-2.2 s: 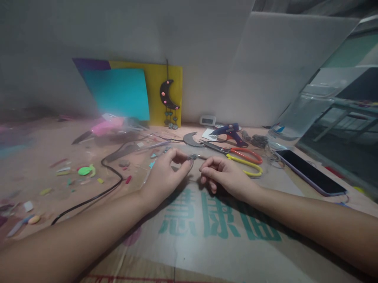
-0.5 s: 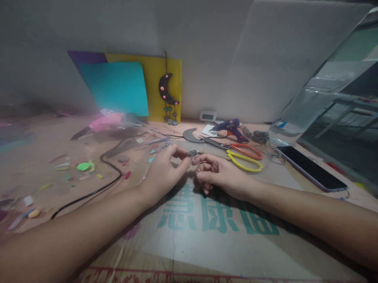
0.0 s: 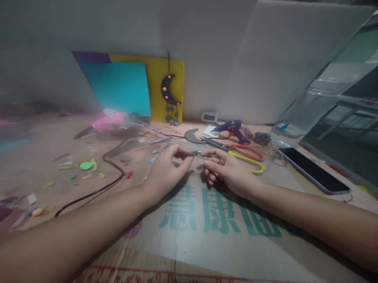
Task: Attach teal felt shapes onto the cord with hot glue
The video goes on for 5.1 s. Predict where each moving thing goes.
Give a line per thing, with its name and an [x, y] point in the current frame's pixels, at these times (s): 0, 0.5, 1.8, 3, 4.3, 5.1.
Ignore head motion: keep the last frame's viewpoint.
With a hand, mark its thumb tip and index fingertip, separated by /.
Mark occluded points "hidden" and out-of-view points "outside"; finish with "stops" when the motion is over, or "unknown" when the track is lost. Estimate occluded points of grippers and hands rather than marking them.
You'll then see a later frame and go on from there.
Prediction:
small grey felt shape on a twine cord: [194, 154] [196, 156] [198, 159] [200, 159] [201, 165] [200, 166]
left hand: [190, 157]/[188, 158] [192, 160]/[191, 161] [194, 161]/[193, 164] [198, 161]/[194, 164] [197, 164]/[195, 170] [197, 164]/[195, 169]
right hand: [203, 162]/[201, 155] [205, 159]/[206, 172] [207, 164]/[205, 168] [201, 163]/[201, 167] [205, 162]/[201, 155] [206, 164]/[206, 168]

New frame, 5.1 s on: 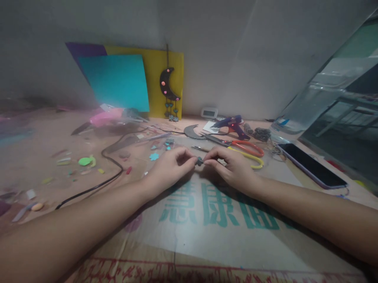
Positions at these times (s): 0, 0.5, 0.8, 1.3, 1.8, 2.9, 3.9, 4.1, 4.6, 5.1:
left hand: [197, 159]/[194, 165] [199, 162]/[200, 167] [203, 165]/[203, 166] [198, 162]/[197, 165] [197, 160]/[197, 164] [198, 159]/[197, 163] [201, 159]/[200, 163] [200, 159]/[196, 165] [199, 157]/[202, 158] [196, 157]/[193, 162]
right hand: [205, 159]/[205, 163] [204, 157]/[207, 159] [203, 158]/[205, 161] [205, 158]/[205, 161] [202, 161]/[200, 157] [201, 159]/[197, 157] [201, 157]/[204, 164] [202, 156]/[203, 164] [201, 156]/[203, 162] [206, 151]/[200, 159]

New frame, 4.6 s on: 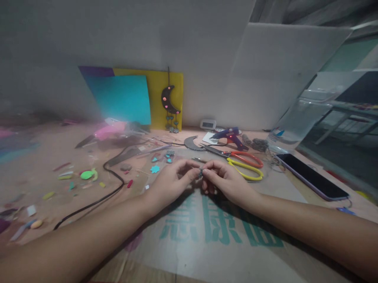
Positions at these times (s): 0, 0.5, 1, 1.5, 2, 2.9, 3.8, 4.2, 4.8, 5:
small grey felt shape on a twine cord: [201, 172] [200, 171] [200, 171] [199, 174] [200, 171] [198, 170] [191, 163] stops
thin metal-tipped craft tool: [201, 160] [201, 160] [201, 160] [201, 160] [201, 160] [204, 163] [207, 169] [208, 168] [205, 174] [221, 155]
left hand: [199, 170]/[202, 171] [196, 170]/[194, 175] [197, 171]/[196, 176] [198, 172]/[197, 178] [198, 173]/[195, 176] [195, 170]/[191, 173] [189, 164]/[186, 168] stops
right hand: [201, 169]/[203, 175] [205, 165]/[200, 172] [200, 171]/[203, 173] [200, 174]/[203, 179] [202, 172]/[200, 169] [211, 165]/[203, 160] [210, 174]/[201, 168] [210, 172]/[202, 166] [212, 177]/[201, 169] [219, 160]/[208, 150]

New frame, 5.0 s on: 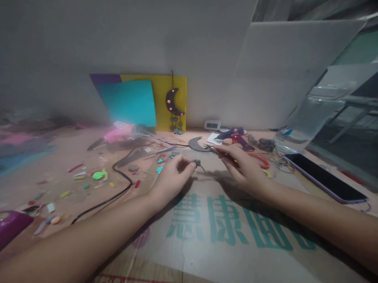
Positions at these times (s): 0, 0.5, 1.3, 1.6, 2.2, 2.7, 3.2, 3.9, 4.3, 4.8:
small grey felt shape on a twine cord: [197, 163] [204, 171] [205, 178] [205, 176] [205, 172] [205, 171] [202, 167] [203, 164] [211, 158] [210, 164]
thin metal-tipped craft tool: [224, 156] [207, 162] [207, 162] [207, 162] [207, 162] [207, 162] [212, 164] [221, 169] stops
left hand: [194, 163]/[192, 167] [201, 172]/[199, 176] [203, 176]/[202, 180] [203, 175]/[202, 180] [201, 171]/[200, 176] [202, 170]/[202, 173] [200, 169]/[197, 173] [199, 165]/[197, 170] [208, 159]/[204, 164] [210, 165]/[206, 169]
right hand: [223, 161]/[212, 151] [209, 170]/[204, 170] [207, 177]/[207, 178] [206, 176]/[206, 176] [212, 163]/[206, 165] [209, 171]/[208, 174] [216, 159]/[219, 170] [236, 161]/[234, 166] [239, 155]/[230, 153] [241, 161]/[230, 162]

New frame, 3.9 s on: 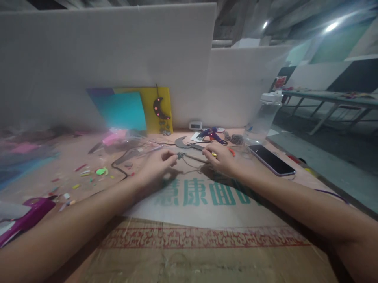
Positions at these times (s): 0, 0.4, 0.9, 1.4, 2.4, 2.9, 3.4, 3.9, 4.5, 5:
small grey felt shape on a twine cord: [180, 156] [187, 151] [188, 156] [189, 157] [193, 161] [193, 161] [193, 163] [192, 164] [193, 160] [192, 158]
left hand: [177, 156]/[176, 160] [184, 152]/[182, 156] [187, 156]/[185, 160] [188, 157]/[185, 161] [191, 161]/[191, 165] [191, 161]/[191, 166] [192, 161]/[191, 165] [192, 160]/[193, 162] [191, 162]/[191, 164] [189, 159]/[189, 162]
right hand: [204, 151]/[204, 156] [209, 148]/[202, 147] [210, 152]/[202, 153] [205, 155]/[200, 155] [196, 158]/[196, 164] [196, 160]/[194, 162] [194, 162]/[194, 164] [194, 163]/[194, 166] [196, 160]/[195, 162] [216, 154]/[213, 147]

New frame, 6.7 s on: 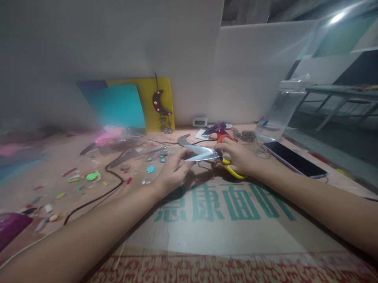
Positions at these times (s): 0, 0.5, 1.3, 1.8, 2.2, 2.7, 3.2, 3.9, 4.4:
left hand: [195, 158]/[198, 156] [194, 161]/[197, 158] [193, 161]/[196, 159] [194, 161]/[194, 164] [192, 157]/[193, 159] [193, 160]/[197, 158] [194, 162]/[196, 160] stops

